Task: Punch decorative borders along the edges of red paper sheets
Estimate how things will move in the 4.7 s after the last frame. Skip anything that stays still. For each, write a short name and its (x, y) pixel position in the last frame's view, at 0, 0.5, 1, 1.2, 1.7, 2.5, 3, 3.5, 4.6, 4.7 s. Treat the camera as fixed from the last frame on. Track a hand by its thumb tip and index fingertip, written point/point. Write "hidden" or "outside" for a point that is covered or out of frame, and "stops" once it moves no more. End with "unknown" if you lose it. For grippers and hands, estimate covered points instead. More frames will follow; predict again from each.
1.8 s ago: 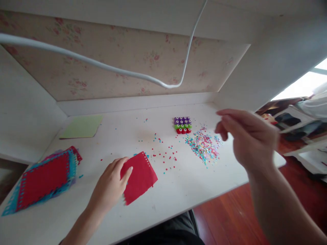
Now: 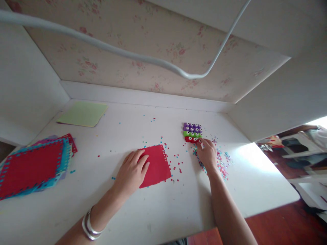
small red craft punch: (196, 140) (201, 141) (158, 165) (157, 165) (201, 142) hidden hidden hidden (159, 120) (158, 119)
cluster of purple, green and red craft punches: (193, 132) (193, 132) (193, 132) (193, 132) (193, 132) (192, 130) (172, 120) (152, 112) stops
left hand: (148, 162)/(149, 156) (148, 163)/(151, 157) (155, 173)/(159, 161) (154, 172)/(157, 160) (161, 163)/(163, 158) (193, 141)/(187, 125) (174, 128)/(167, 117) (153, 122)/(145, 111) (151, 159)/(154, 146) (149, 157)/(155, 145)
right hand: (198, 143)/(197, 138) (200, 142)/(202, 139) (157, 168)/(156, 164) (155, 167)/(154, 160) (202, 144)/(201, 139) (204, 123)/(198, 124) (182, 112)/(177, 115) (161, 104)/(158, 107) (164, 125)/(161, 118) (160, 124)/(156, 118)

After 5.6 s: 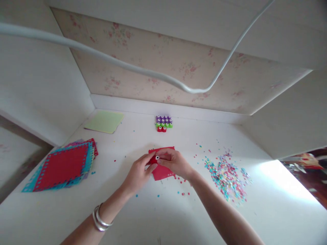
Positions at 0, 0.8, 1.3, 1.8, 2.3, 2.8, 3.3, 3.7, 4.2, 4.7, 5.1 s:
red paper sheet: (162, 164) (176, 162) (177, 154) (178, 153) (173, 158) (170, 159) (166, 164) stops
small red craft punch: (156, 159) (149, 161) (152, 162) stops
left hand: (156, 163)/(158, 153) (151, 164)/(151, 158) (154, 166)/(155, 159) stops
right hand: (159, 159)/(156, 154) (180, 156)/(183, 156) (186, 159)/(185, 155) (187, 156)/(186, 153) (182, 160)/(181, 157) (178, 162)/(177, 158) (175, 168)/(173, 158) (168, 173)/(164, 166) (167, 174)/(164, 166) unknown

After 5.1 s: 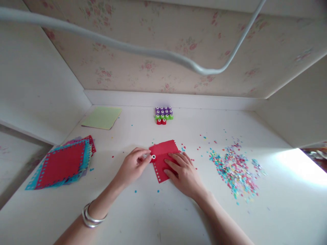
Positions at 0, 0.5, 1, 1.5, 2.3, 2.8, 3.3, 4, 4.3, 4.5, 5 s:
red paper sheet: (166, 160) (167, 159) (168, 161) (168, 160) (167, 160) (172, 169) (179, 172) (179, 173) (180, 174) (180, 173) (178, 173)
small red craft punch: (153, 158) (155, 157) (154, 159) (152, 159) (152, 158) (155, 162) (156, 162) (158, 162) (159, 164) (158, 162) (157, 160)
left hand: (151, 157)/(154, 152) (159, 153)/(157, 158) (160, 154)/(154, 157) (157, 154)/(153, 160) (153, 162)/(154, 154) (155, 165)/(157, 157) (155, 166)/(158, 157) (157, 168)/(160, 158) (158, 169)/(162, 160) (158, 168)/(161, 159) (159, 165)/(158, 157)
right hand: (167, 169)/(164, 161) (168, 170)/(165, 162) (168, 170)/(165, 162) (168, 170)/(166, 162) (173, 160)/(176, 147) (181, 156)/(183, 143) (187, 157)/(186, 142) (184, 158)/(184, 145) (184, 158)/(184, 145) (184, 159)/(184, 146) (182, 162)/(181, 148)

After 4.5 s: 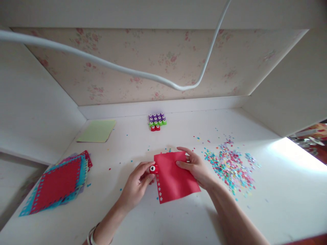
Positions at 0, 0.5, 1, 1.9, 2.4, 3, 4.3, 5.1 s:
red paper sheet: (175, 176) (173, 177) (174, 171) (177, 173) (173, 180) (169, 171) (168, 171) (170, 168)
small red craft punch: (154, 169) (153, 167) (147, 162) (151, 170) stops
left hand: (153, 174)/(156, 165) (154, 172)/(153, 163) (148, 166)/(147, 159) (151, 174)/(154, 166) (153, 174)/(156, 178) (157, 183)/(162, 182) (155, 185)/(166, 181) (160, 186)/(168, 180)
right hand: (177, 162)/(177, 149) (175, 165)/(175, 152) (180, 159)/(180, 147) (181, 157)/(179, 152) (174, 160)/(174, 150) (163, 189)/(152, 172) (176, 190)/(169, 184) (163, 183)/(157, 176)

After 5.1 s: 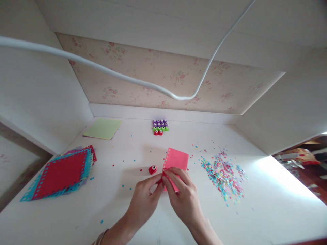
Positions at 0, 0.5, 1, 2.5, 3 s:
red paper sheet: (175, 167) (167, 175) (167, 177) (142, 139) (155, 162)
small red craft punch: (152, 169) (152, 169) (152, 169) (152, 169) (191, 149)
left hand: (165, 181)/(171, 178) (161, 176)/(165, 181) (160, 178)/(163, 186) (136, 156)/(140, 154) (149, 177)/(155, 175)
right hand: (168, 179)/(163, 172) (168, 184)/(161, 179) (168, 186)/(159, 184) (153, 173)/(151, 165) (190, 146)/(192, 149)

